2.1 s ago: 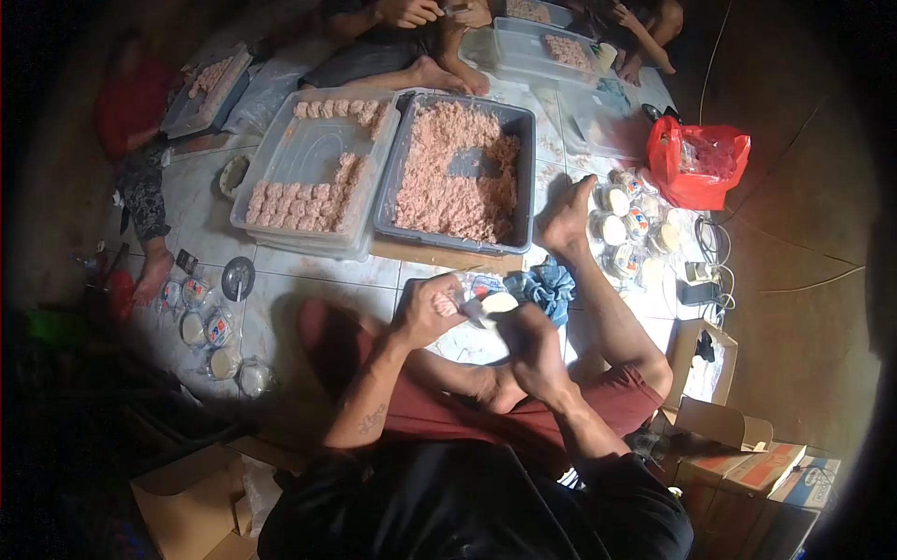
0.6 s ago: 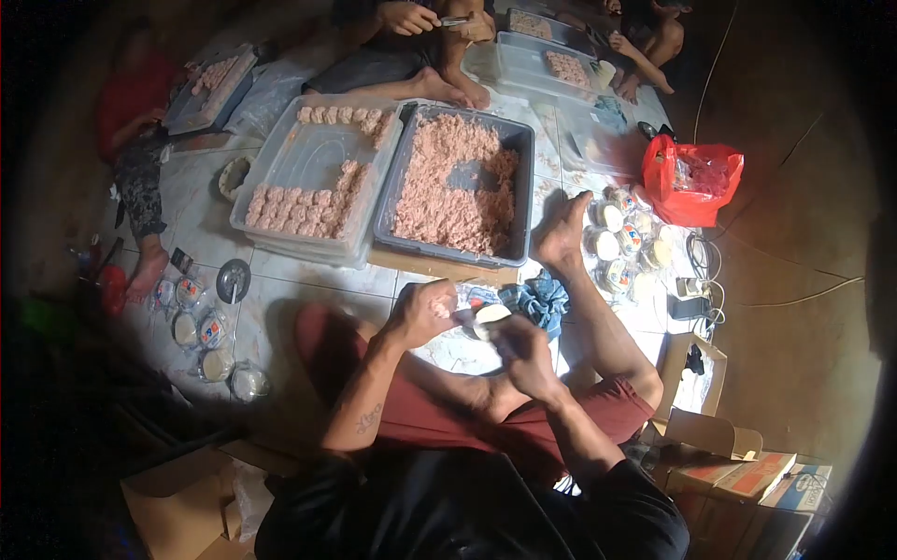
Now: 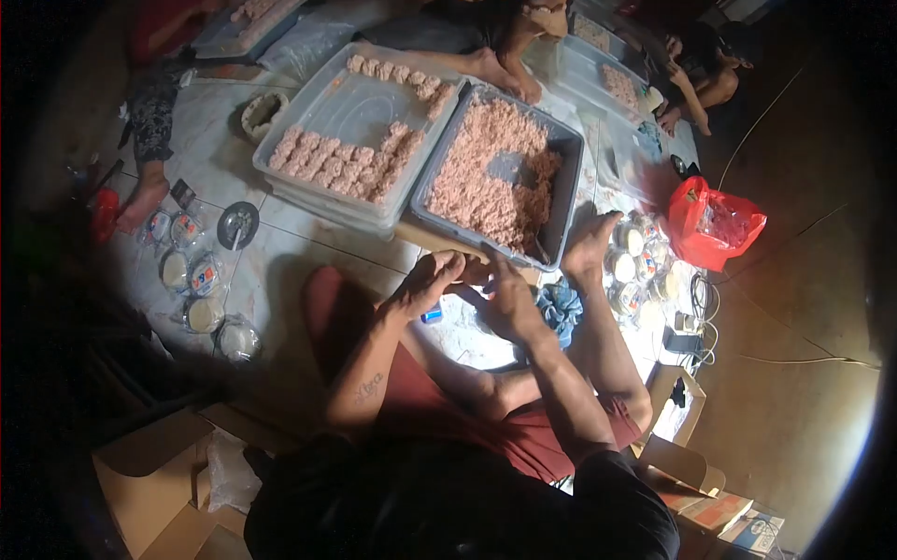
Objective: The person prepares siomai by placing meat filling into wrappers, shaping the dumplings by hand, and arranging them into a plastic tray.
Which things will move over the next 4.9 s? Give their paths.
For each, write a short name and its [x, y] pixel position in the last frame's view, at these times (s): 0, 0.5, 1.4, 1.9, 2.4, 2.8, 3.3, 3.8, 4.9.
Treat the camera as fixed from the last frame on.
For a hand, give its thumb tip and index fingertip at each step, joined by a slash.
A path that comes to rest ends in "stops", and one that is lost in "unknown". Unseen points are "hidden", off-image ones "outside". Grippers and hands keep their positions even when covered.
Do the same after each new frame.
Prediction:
metal fork: [472, 286] [539, 248] [539, 248] [539, 248] [539, 248] [539, 248] [539, 248] [539, 248] hidden
round siomai wrapper with meat filling: hidden hidden hidden hidden hidden [508, 317] [512, 315] [481, 280] hidden
left hand: [463, 257]/[478, 268] [434, 245]/[421, 249] [427, 247]/[418, 247] [430, 247]/[421, 247] [442, 295]/[430, 291] [444, 294]/[430, 290] [474, 288]/[471, 268] [489, 267]/[488, 269] [432, 217]/[421, 225]
right hand: [468, 289]/[488, 246] [426, 308]/[424, 286] [493, 329]/[514, 309] [511, 327]/[512, 317] [511, 327]/[512, 321] [509, 329]/[507, 321] [522, 316]/[520, 319] [583, 221]/[581, 222] [450, 189]/[447, 186]

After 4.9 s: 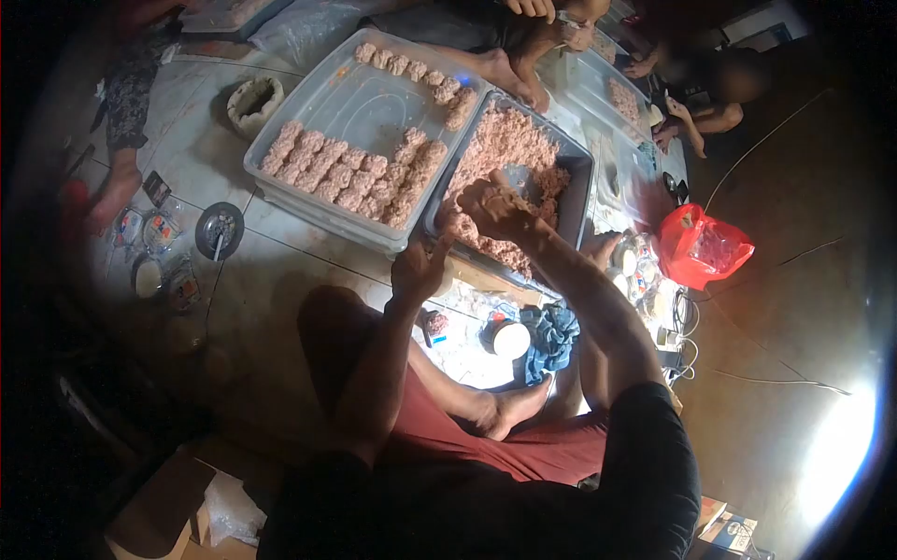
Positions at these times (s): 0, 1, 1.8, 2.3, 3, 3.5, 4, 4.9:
metal fork: hidden hidden [499, 237] [523, 233] [509, 249] [578, 264] [528, 295] [532, 309]
round siomai wrapper with meat filling: hidden [441, 285] [441, 284] [441, 284] [443, 282] [505, 288] [530, 286] [482, 287]
left hand: [448, 240]/[430, 244] [456, 251]/[422, 247] [450, 250]/[421, 248] [451, 244]/[420, 249] [443, 239]/[414, 245] [483, 249]/[517, 256] [490, 248]/[544, 242] [446, 248]/[503, 238]
right hand: [467, 210]/[463, 206] [564, 242]/[569, 232] [510, 235]/[516, 239] [627, 251]/[584, 224] [516, 252]/[517, 255] [587, 296]/[591, 289] [545, 329]/[545, 317] [555, 351]/[552, 335]

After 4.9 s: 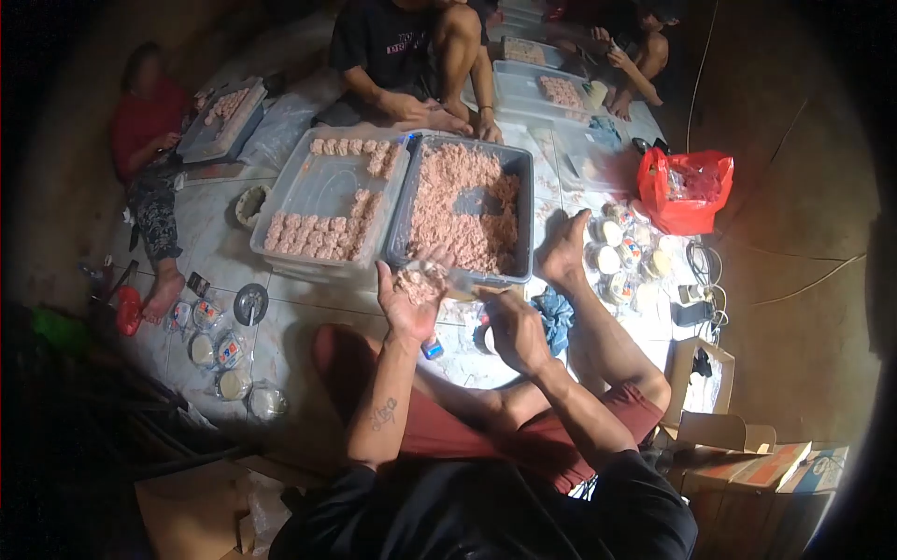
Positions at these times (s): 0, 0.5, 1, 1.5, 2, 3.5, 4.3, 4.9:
metal fork: [472, 290] [481, 281] [524, 286] [491, 273] [530, 292] [485, 307] [482, 316] [509, 268]
round siomai wrapper with meat filling: [421, 283] [434, 278] [438, 276] [444, 286] [450, 295] [446, 297] [462, 316] [463, 317]
left hand: [376, 259]/[429, 242] [397, 257]/[439, 240] [390, 253]/[448, 242] unknown
right hand: [491, 315]/[478, 300] [497, 298]/[494, 290] [540, 301]/[536, 292] [509, 298]/[507, 289] [554, 307]/[547, 298] [509, 325]/[506, 314] [511, 328]/[508, 321] [516, 291]/[512, 283]

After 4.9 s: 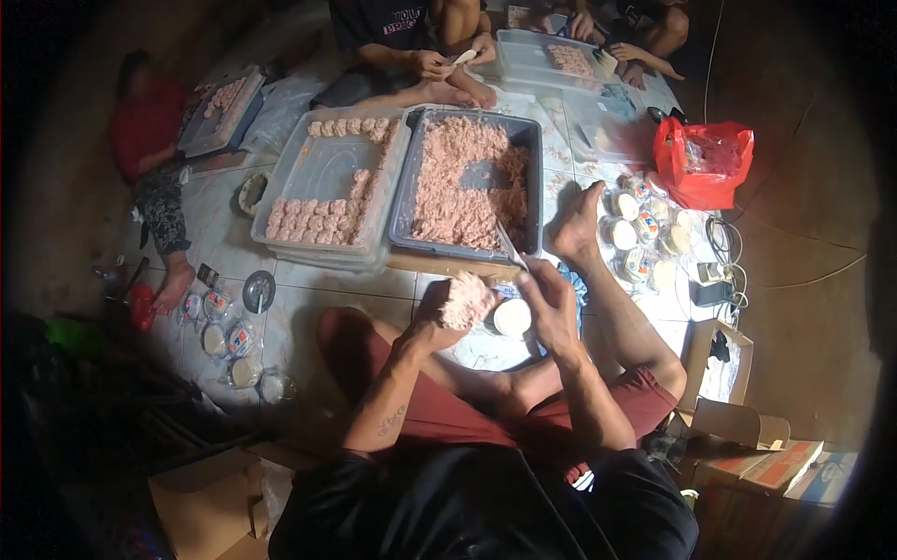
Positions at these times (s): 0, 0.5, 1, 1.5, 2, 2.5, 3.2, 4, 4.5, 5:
metal fork: [512, 249] [496, 296] [492, 320] [503, 314] [514, 311] [513, 315] [509, 320] [517, 288] [514, 307] [482, 315]
round siomai wrapper with meat filling: [465, 301] [462, 284] [450, 285] [447, 284] [456, 291] [448, 291] [438, 291] [434, 295] [459, 300] [457, 300]
left hand: [487, 301]/[488, 290] [501, 302]/[476, 287] [483, 296]/[469, 286] [486, 305]/[464, 278] [489, 315]/[473, 279] [473, 310]/[459, 277] [467, 311]/[449, 285] [470, 315]/[454, 295] [489, 327]/[477, 293] [479, 324]/[472, 314]
right hand: [518, 274]/[516, 264] [512, 306]/[508, 303] [499, 329]/[487, 328] [508, 329]/[495, 327] [520, 325]/[509, 322] [517, 335]/[510, 329] [529, 336]/[521, 323] [518, 310]/[521, 310] [527, 325]/[529, 316] [524, 326]/[515, 318]

